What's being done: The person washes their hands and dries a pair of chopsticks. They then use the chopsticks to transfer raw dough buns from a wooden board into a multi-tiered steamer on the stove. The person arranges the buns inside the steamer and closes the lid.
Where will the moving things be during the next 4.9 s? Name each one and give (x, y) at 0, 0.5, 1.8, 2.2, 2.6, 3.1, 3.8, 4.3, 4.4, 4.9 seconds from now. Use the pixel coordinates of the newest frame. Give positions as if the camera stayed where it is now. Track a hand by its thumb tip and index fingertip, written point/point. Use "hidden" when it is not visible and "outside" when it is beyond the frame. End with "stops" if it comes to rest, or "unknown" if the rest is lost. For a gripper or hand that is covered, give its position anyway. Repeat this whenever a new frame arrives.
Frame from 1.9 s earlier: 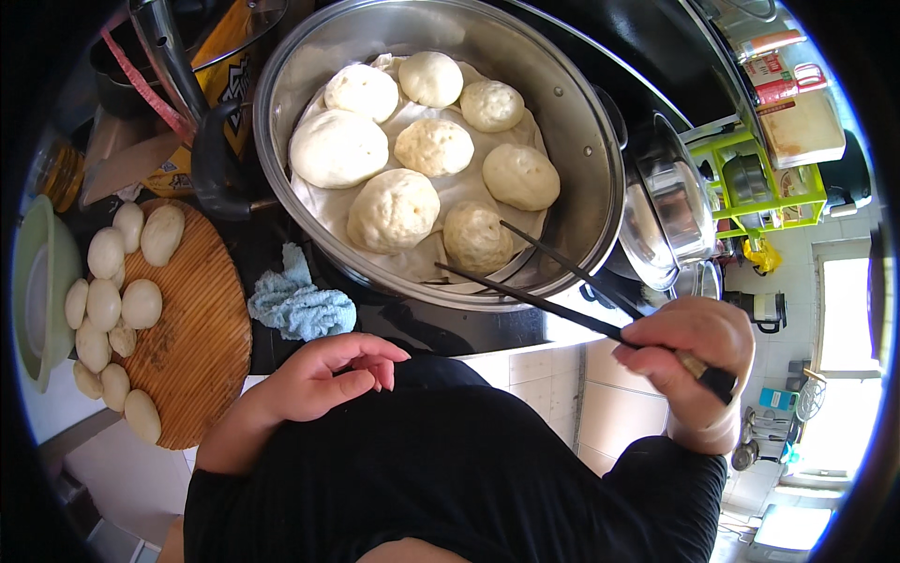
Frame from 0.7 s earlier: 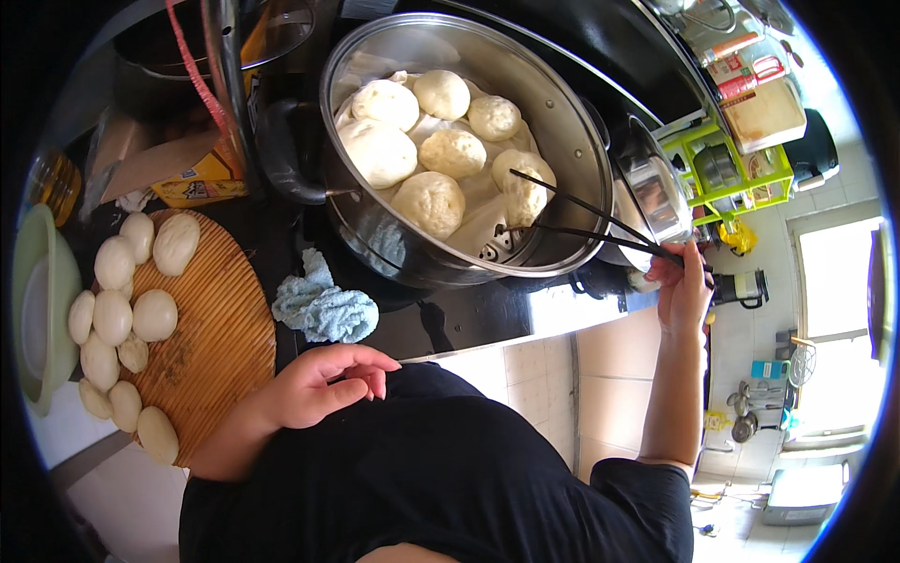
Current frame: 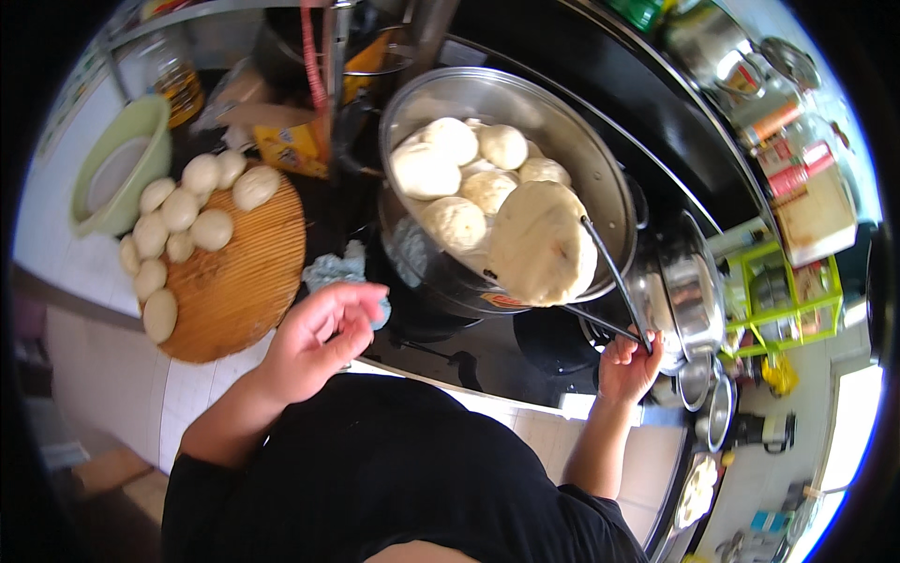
pair of long black chopsticks: (613, 303) (451, 335) (228, 326) (277, 350) (293, 340) (349, 286) (513, 315) (637, 286) (640, 272) (629, 242)
pleated steamed bun: (541, 243) (345, 309) (212, 280) (236, 285) (238, 276) (238, 242) (254, 223) stops
large oval steamed bun: (544, 173) (544, 173) (544, 173) (544, 173) (544, 173) (544, 173) (544, 173) (544, 173) (544, 173) (562, 232)
left hand: (365, 341)/(378, 295) (262, 361)/(261, 338) (223, 283)/(223, 261) (241, 317)/(217, 258) (237, 283)/(231, 248) (234, 256)/(235, 215) (244, 256)/(244, 243) (268, 281)/(277, 287) (276, 287)/(284, 291) (309, 310)/(318, 312)
right hand: (663, 336)/(647, 339) (571, 347)/(538, 358) (242, 359)/(236, 342) (302, 375)/(301, 370) (338, 366)/(331, 359) (427, 357)/(411, 333) (579, 513)/(566, 460) (698, 327)/(687, 308) (698, 293)/(685, 277) (682, 220)/(665, 237)

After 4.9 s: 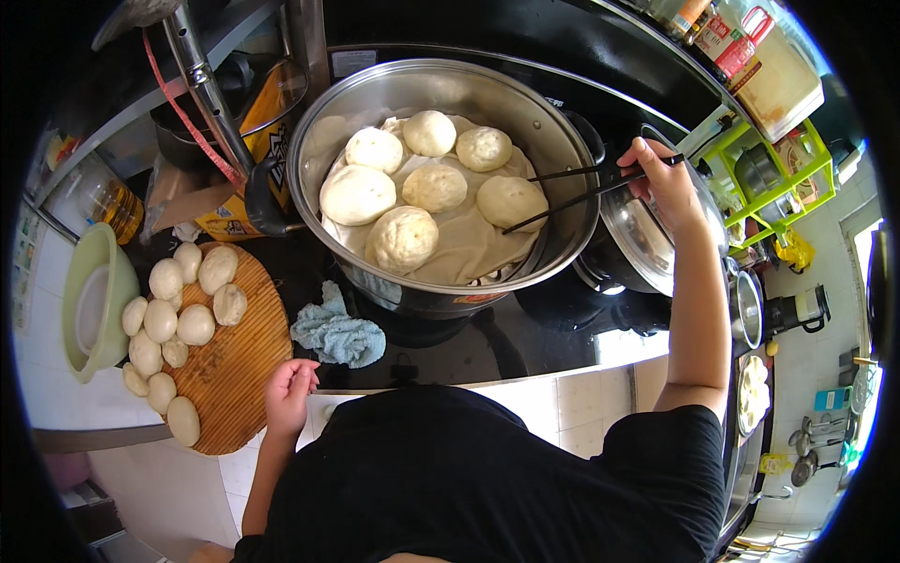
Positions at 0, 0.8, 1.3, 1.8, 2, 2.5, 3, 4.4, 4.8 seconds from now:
pair of long black chopsticks: (591, 182) (602, 284) (400, 379) (220, 365) (225, 355) (244, 380) (249, 354) (520, 159) (510, 167)
large oval steamed bun: (512, 203) (544, 174) (255, 339) (206, 354) (203, 378) (233, 390) (252, 369) (228, 343) (228, 343)
left hand: (306, 367)/(315, 365) (309, 375)/(317, 372) (254, 380)/(244, 353) (214, 414)/(204, 398) (220, 410)/(198, 391) (235, 407)/(222, 386) (234, 388)/(224, 367) (251, 377)/(257, 367) (258, 380)/(264, 372)
right hand: (638, 139)/(627, 163) (598, 412)/(633, 354) (648, 517)/(549, 458) (222, 358)/(229, 354) (221, 324)/(236, 335) (249, 359)/(259, 364) (264, 326)/(268, 335) (584, 116)/(566, 125) (558, 129)/(546, 147)

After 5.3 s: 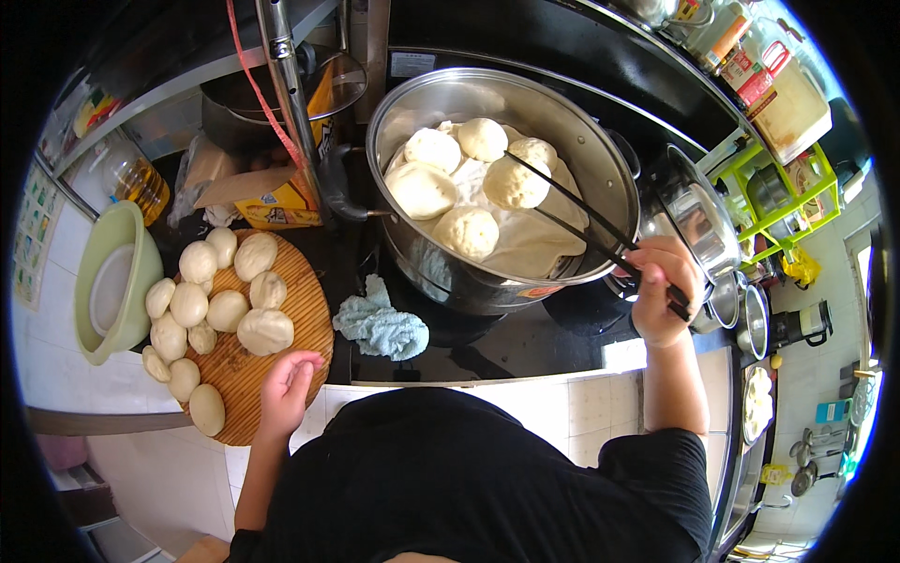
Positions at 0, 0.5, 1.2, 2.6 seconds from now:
pair of long black chopsticks: (598, 235) (478, 265) (218, 372) (499, 231)
small dimpled steamed bun: (516, 182) (368, 215) (244, 355) (244, 355)
left hand: (309, 365)/(316, 357) (276, 362)/(275, 347) (208, 416)/(209, 407) (261, 369)/(259, 365)
right hand: (644, 263)/(639, 258) (667, 331)/(618, 300) (239, 377)/(235, 375) (664, 313)/(622, 280)

